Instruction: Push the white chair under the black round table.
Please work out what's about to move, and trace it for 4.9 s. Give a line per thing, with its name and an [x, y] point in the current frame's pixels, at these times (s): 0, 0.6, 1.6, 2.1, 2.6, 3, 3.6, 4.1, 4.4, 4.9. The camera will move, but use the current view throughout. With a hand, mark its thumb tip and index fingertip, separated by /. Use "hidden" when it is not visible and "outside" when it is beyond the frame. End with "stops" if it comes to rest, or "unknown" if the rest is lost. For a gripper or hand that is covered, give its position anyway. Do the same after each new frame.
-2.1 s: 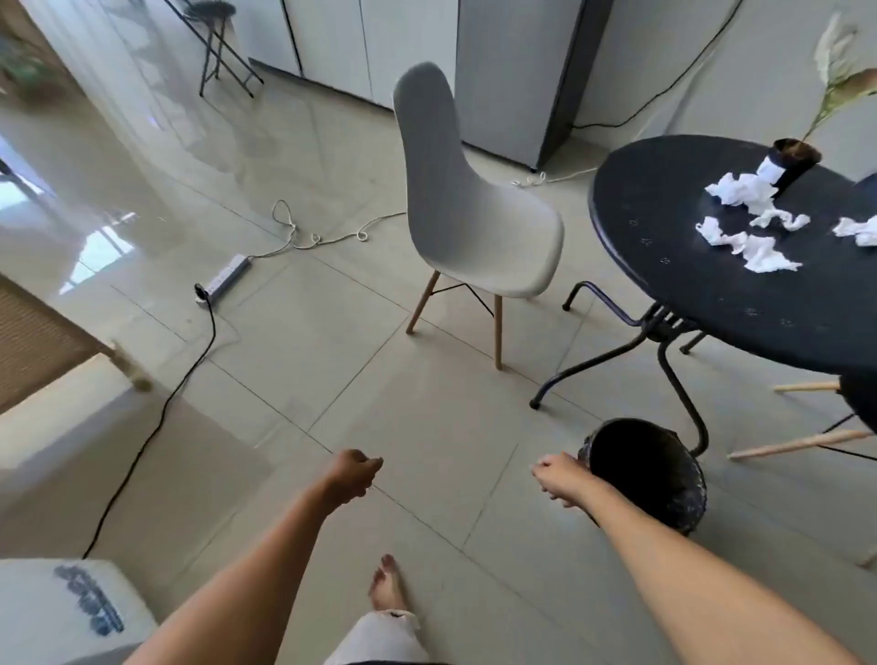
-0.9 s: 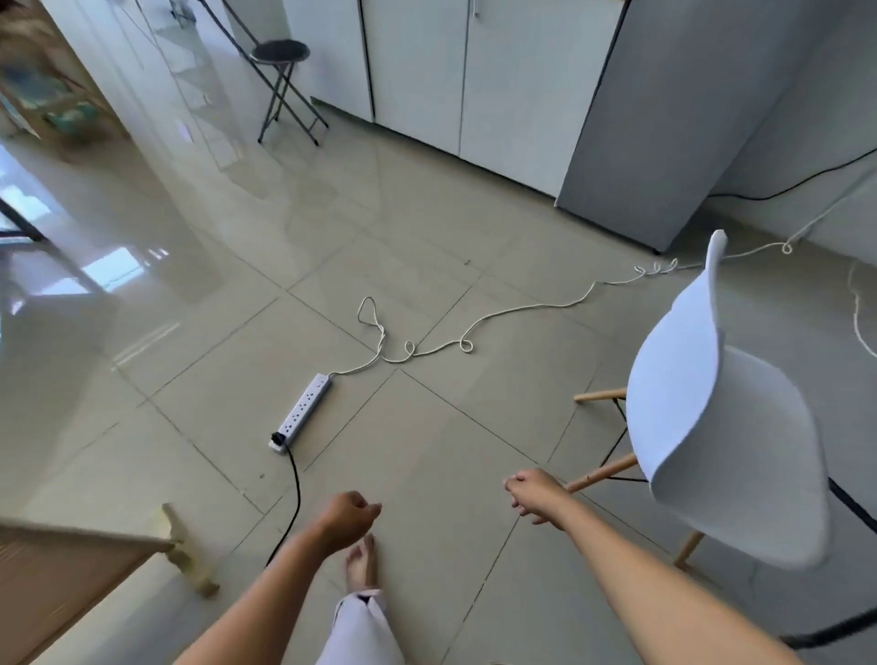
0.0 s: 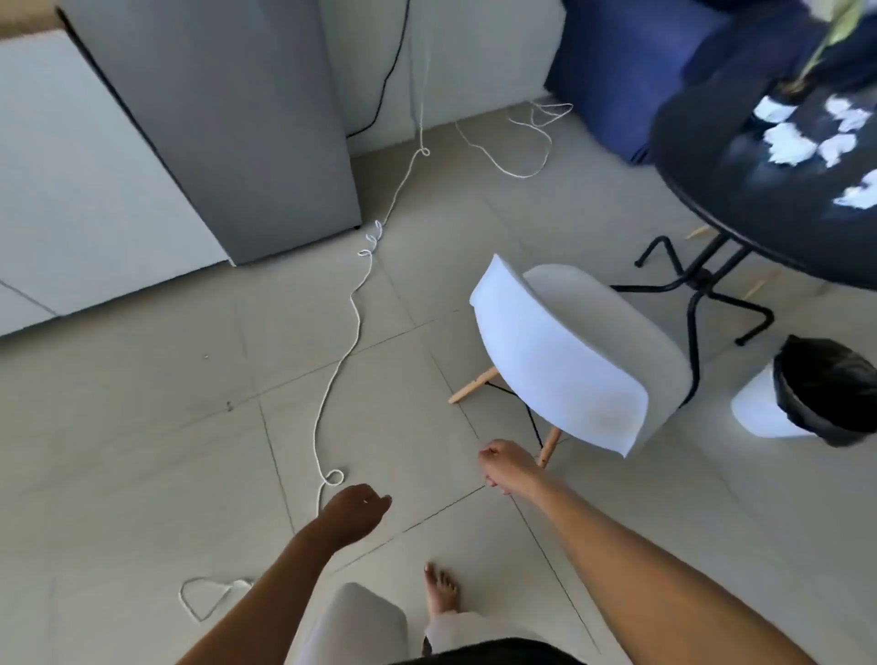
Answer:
white chair with wooden legs: [575, 359] [575, 359] [571, 353] [591, 339] [621, 324] [638, 321] [652, 327] [652, 328] [643, 309] [643, 309]
left hand: [389, 491]/[378, 505] [460, 335]/[473, 314] [550, 292]/[558, 294] [586, 248]/[582, 256] [630, 197]/[622, 212] [658, 189]/[652, 200] [690, 186]/[678, 203] [682, 182]/[669, 201] [677, 196]/[688, 199] [746, 326]/[788, 325]
right hand: [489, 455]/[483, 469] [530, 389]/[534, 382] [590, 329]/[601, 319] [620, 299]/[626, 293] [659, 244]/[662, 245] [689, 223]/[689, 230] [718, 234]/[722, 232] [708, 230]/[713, 227] [704, 228]/[733, 217] [784, 395]/[833, 408]

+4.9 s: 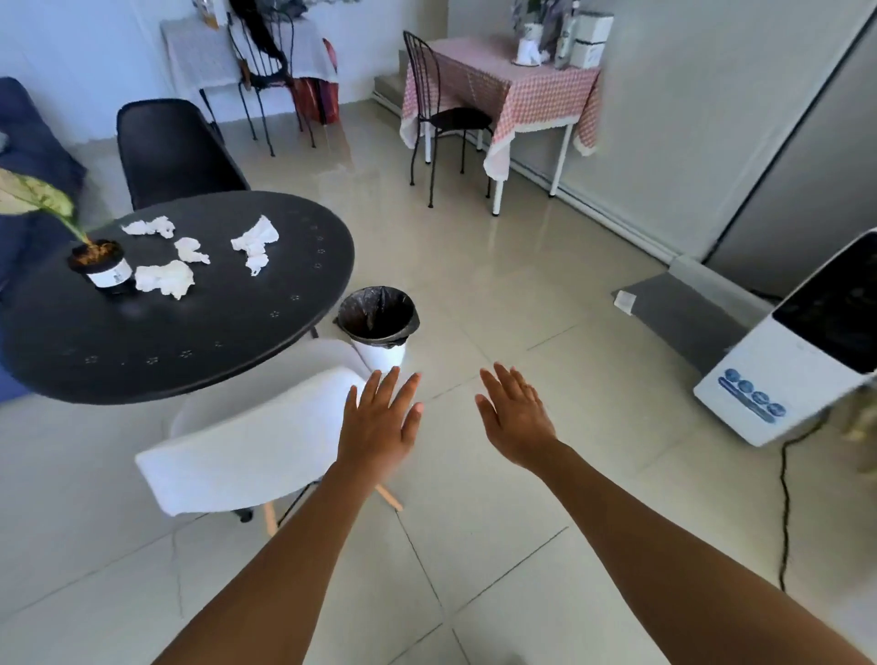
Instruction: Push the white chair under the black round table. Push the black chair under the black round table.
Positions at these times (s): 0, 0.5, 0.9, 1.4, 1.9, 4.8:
left hand: [416, 403]/[415, 371] [572, 422]/[559, 420] [565, 381]/[550, 392] [545, 274]/[535, 292] [501, 217]/[493, 232] [207, 126]/[216, 138]
right hand: [481, 397]/[485, 367] [693, 440]/[686, 440] [692, 385]/[686, 402] [640, 277]/[637, 283] [571, 196]/[573, 196] [182, 117]/[185, 119]

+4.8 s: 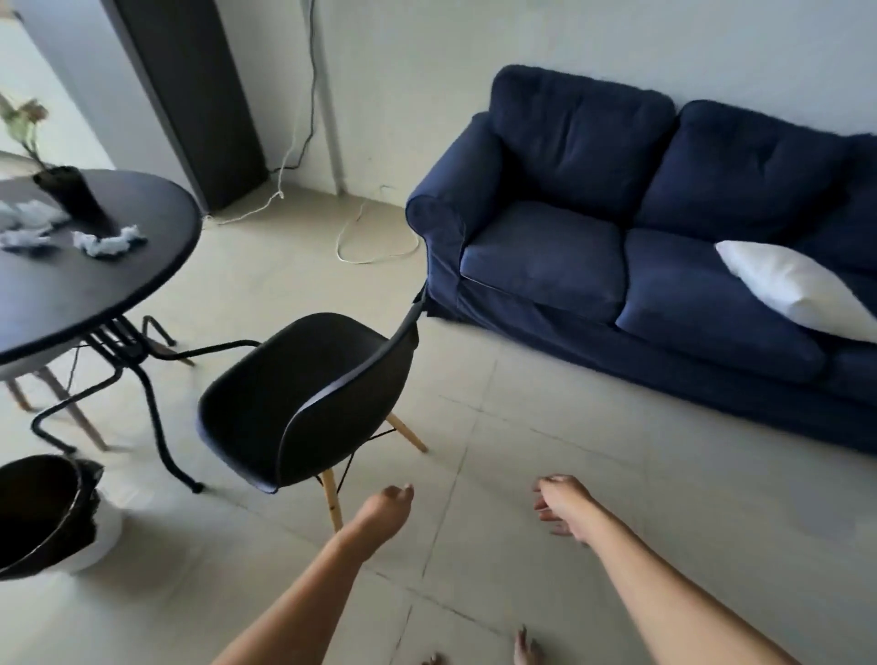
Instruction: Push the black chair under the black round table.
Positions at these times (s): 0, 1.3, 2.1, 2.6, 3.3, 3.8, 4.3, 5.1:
black chair with wooden legs: [312, 398] [317, 394] [333, 384] [302, 379] [233, 374] [213, 372] [201, 372] [201, 373]
left hand: [409, 486]/[403, 502] [372, 366]/[357, 371] [425, 299]/[405, 319] [379, 287]/[358, 302] [257, 280]/[245, 289] [220, 281]/[209, 285] [202, 273]/[194, 277] [215, 276]/[179, 261]
right hand: [539, 484]/[532, 489] [395, 350]/[382, 336] [430, 301]/[419, 295] [382, 284]/[369, 284] [275, 273]/[268, 275] [240, 267]/[236, 269] [225, 260]/[223, 262] [256, 250]/[234, 231]

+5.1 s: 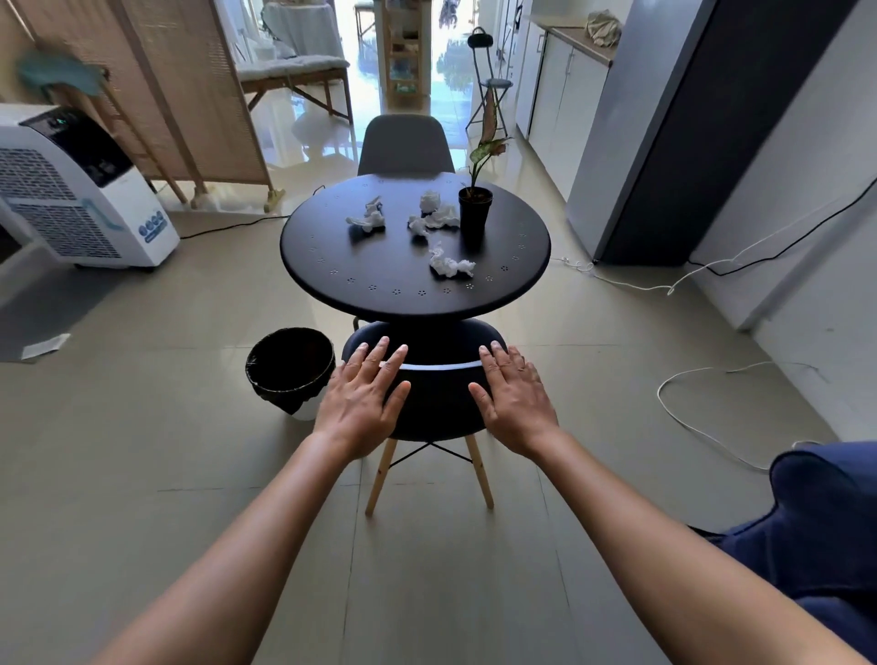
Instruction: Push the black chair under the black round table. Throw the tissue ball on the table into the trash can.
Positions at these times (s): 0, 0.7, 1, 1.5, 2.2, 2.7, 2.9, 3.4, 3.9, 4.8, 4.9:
left hand: [403, 385]/[399, 345] [258, 619]/[252, 585] [129, 660]/[128, 646] [58, 526]/[61, 531] [66, 317]/[70, 328] [158, 234]/[161, 244] [195, 212]/[198, 222] [277, 186]/[284, 193] [323, 177]/[331, 184] [376, 203]/[373, 211] [376, 205]/[376, 214]
right hand: [475, 386]/[485, 348] [425, 553]/[438, 526] [311, 543]/[325, 544] [233, 432]/[233, 453] [183, 290]/[184, 303] [238, 249]/[230, 254] [258, 229]/[250, 235] [279, 208]/[280, 216] [301, 189]/[306, 194] [355, 221]/[384, 216] [357, 221]/[382, 221]

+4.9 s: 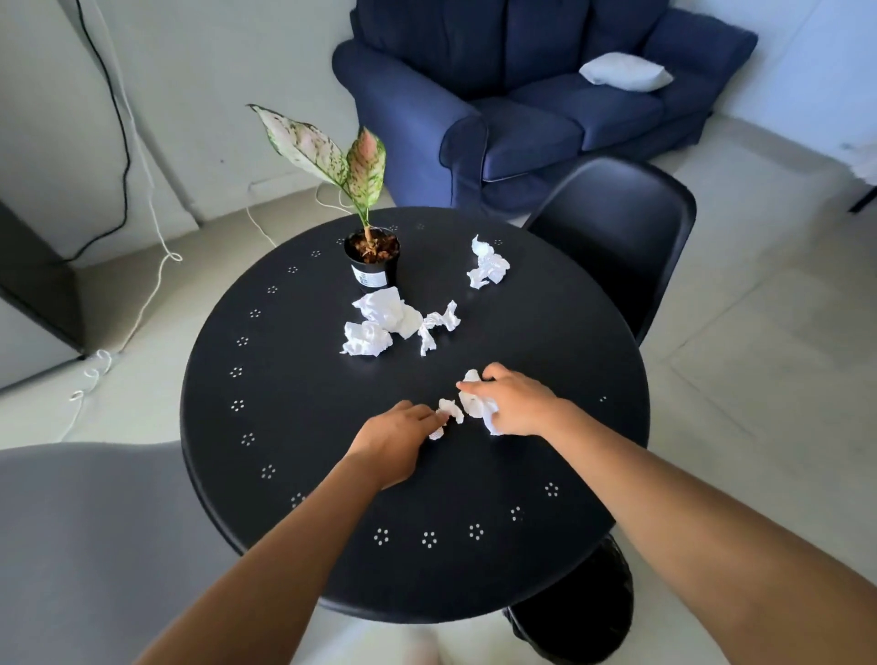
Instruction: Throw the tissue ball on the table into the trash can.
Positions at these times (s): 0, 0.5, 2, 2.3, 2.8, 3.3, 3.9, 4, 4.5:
small twisted white tissue: [445, 415] [467, 423] [587, 576] [598, 583] hidden hidden hidden hidden hidden
crumpled white tissue ball: [478, 399] [518, 427] [550, 590] stops
left hand: [411, 436]/[447, 406] [462, 429]/[472, 425] [593, 577]/[590, 559] [606, 581]/[600, 550] [718, 573]/[717, 529] [560, 452]/[548, 410] [386, 342]/[398, 296] [382, 339]/[406, 297] [379, 334]/[398, 324]
right hand: [494, 415]/[461, 383] [540, 427]/[538, 428] [638, 594]/[629, 588] [657, 599]/[656, 586] [750, 577]/[768, 541] [661, 423]/[662, 387] [435, 340]/[444, 297] [420, 349]/[426, 309] [453, 318]/[442, 308]

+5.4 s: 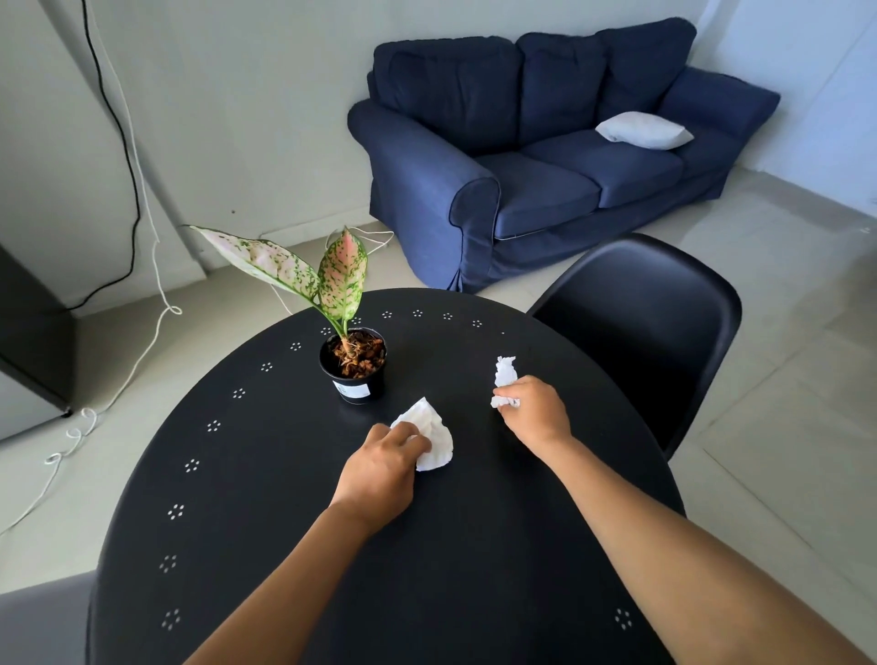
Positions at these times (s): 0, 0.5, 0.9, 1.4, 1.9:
large crumpled white tissue: [425, 435] [633, 555] outside outside outside
small twisted white tissue: [502, 402] [711, 611] outside outside hidden
crumpled white tissue ball: [506, 378] [706, 561] outside outside hidden
left hand: [400, 459]/[423, 445] [605, 589]/[635, 571] outside outside outside
right hand: [509, 404]/[497, 396] [724, 634]/[701, 597] outside outside outside

